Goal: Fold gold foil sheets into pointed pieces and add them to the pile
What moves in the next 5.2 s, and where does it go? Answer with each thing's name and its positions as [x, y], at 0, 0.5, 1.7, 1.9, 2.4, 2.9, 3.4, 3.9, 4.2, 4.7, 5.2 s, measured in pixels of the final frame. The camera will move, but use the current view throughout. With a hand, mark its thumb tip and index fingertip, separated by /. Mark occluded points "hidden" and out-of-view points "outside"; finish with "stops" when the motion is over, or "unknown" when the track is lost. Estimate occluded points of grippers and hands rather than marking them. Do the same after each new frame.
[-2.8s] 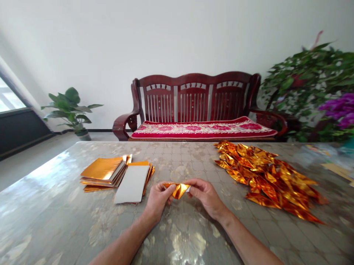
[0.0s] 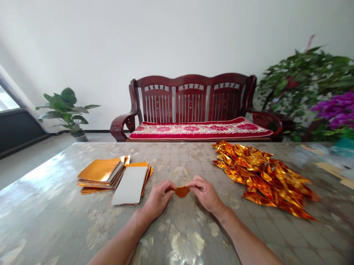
left hand: [174, 191]/[176, 192] [174, 193]/[176, 193] [172, 192]/[175, 195] [175, 192]/[177, 197] [176, 194]/[179, 195] [178, 195]/[181, 196] [178, 193]/[183, 195] [179, 194]/[183, 196] [179, 195]/[184, 195] [179, 193]/[182, 194] [177, 192]/[181, 195]
right hand: [190, 186]/[185, 187] [191, 190]/[187, 193] [193, 193]/[183, 194] [190, 192]/[187, 195] [188, 194]/[182, 196] [186, 196]/[181, 198] [187, 192]/[181, 193] stops

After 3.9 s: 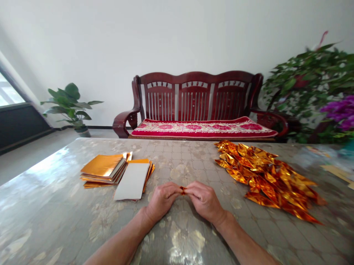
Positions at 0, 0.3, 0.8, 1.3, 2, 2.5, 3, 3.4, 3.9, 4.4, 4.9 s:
left hand: [181, 192]/[185, 194] [181, 193]/[186, 193] [180, 191]/[184, 192] [179, 190]/[182, 193] [180, 190]/[183, 193] [181, 192]/[184, 196] [180, 189]/[183, 192] [181, 187]/[180, 190] [181, 189]/[178, 189] [180, 189]/[182, 193] [180, 191]/[184, 194]
right hand: [189, 192]/[182, 193] [189, 190]/[182, 191] [188, 189]/[180, 189] [187, 190]/[181, 191] [187, 190]/[182, 192] [187, 191]/[182, 193] [187, 189]/[181, 190] [188, 189]/[182, 189] [187, 190]/[181, 190] [189, 189]/[184, 180] [188, 190]/[182, 182]

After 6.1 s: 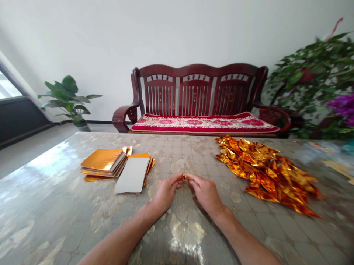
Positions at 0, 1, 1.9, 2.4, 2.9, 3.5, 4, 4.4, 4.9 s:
folded gold foil sheet: [183, 177] [183, 180] [183, 181] [184, 184] [184, 186] [184, 182] [181, 181] [183, 184] [183, 185]
right hand: [192, 182]/[184, 174] [190, 181]/[185, 180] [189, 182]/[183, 182] [188, 183]/[183, 186] [189, 185]/[184, 190] [188, 183]/[182, 182] [189, 183]/[183, 183] [191, 182]/[185, 184] [192, 182]/[185, 185]

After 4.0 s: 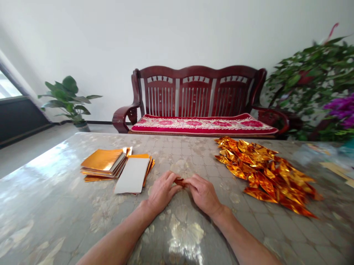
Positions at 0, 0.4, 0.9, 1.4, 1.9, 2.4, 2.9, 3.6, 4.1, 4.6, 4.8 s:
left hand: [180, 186]/[180, 182] [178, 186]/[184, 186] [173, 188]/[183, 189] [179, 187]/[183, 187] [177, 185]/[181, 188] [181, 187]/[183, 189] [180, 186]/[183, 189] [182, 187]/[183, 193] stops
right hand: [189, 183]/[182, 184] [191, 182]/[184, 184] [191, 182]/[185, 185] [191, 183]/[185, 185] [188, 186]/[185, 189] [186, 187]/[185, 190] [189, 184]/[186, 188] [187, 186]/[186, 190] [189, 187]/[186, 191] [190, 187]/[188, 192] [190, 187]/[189, 193]

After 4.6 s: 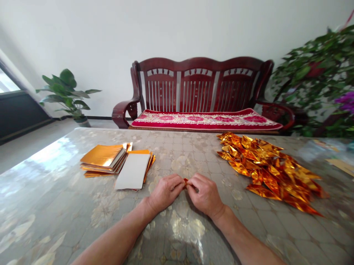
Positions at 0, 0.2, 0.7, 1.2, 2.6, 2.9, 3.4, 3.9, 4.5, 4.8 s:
left hand: [184, 184]/[183, 191] [184, 184]/[183, 191] [184, 185]/[183, 192] [174, 188]/[188, 185] [177, 180]/[179, 181] [177, 181]/[178, 183] [177, 180]/[180, 180] [177, 180]/[179, 180] [181, 183]/[180, 184] [175, 182]/[183, 183]
right hand: [191, 183]/[189, 189] [191, 183]/[190, 190] [191, 184]/[189, 191] [192, 183]/[186, 184] [188, 182]/[180, 183] [189, 183]/[180, 185] [190, 183]/[179, 181] [199, 189]/[181, 179] [189, 184]/[182, 181] [190, 182]/[183, 181]

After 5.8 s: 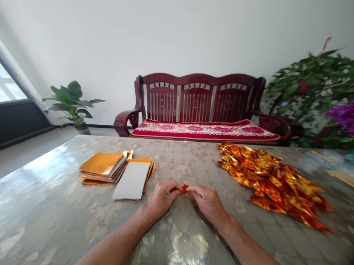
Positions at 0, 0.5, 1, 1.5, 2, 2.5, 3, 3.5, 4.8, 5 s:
left hand: [180, 190]/[184, 193] [179, 192]/[183, 194] [181, 192]/[184, 194] [182, 192]/[185, 196] [180, 189]/[183, 193] [181, 189]/[183, 194] [181, 191]/[181, 197] [181, 193]/[181, 200] [180, 188]/[180, 190] [178, 188]/[181, 184]
right hand: [191, 191]/[184, 191] [189, 191]/[182, 192] [188, 191]/[182, 190] [189, 191]/[182, 190] [190, 189]/[185, 178] [189, 190]/[185, 190] [189, 191]/[186, 193] [190, 191]/[187, 197] [190, 189]/[187, 188] [189, 190]/[186, 186]

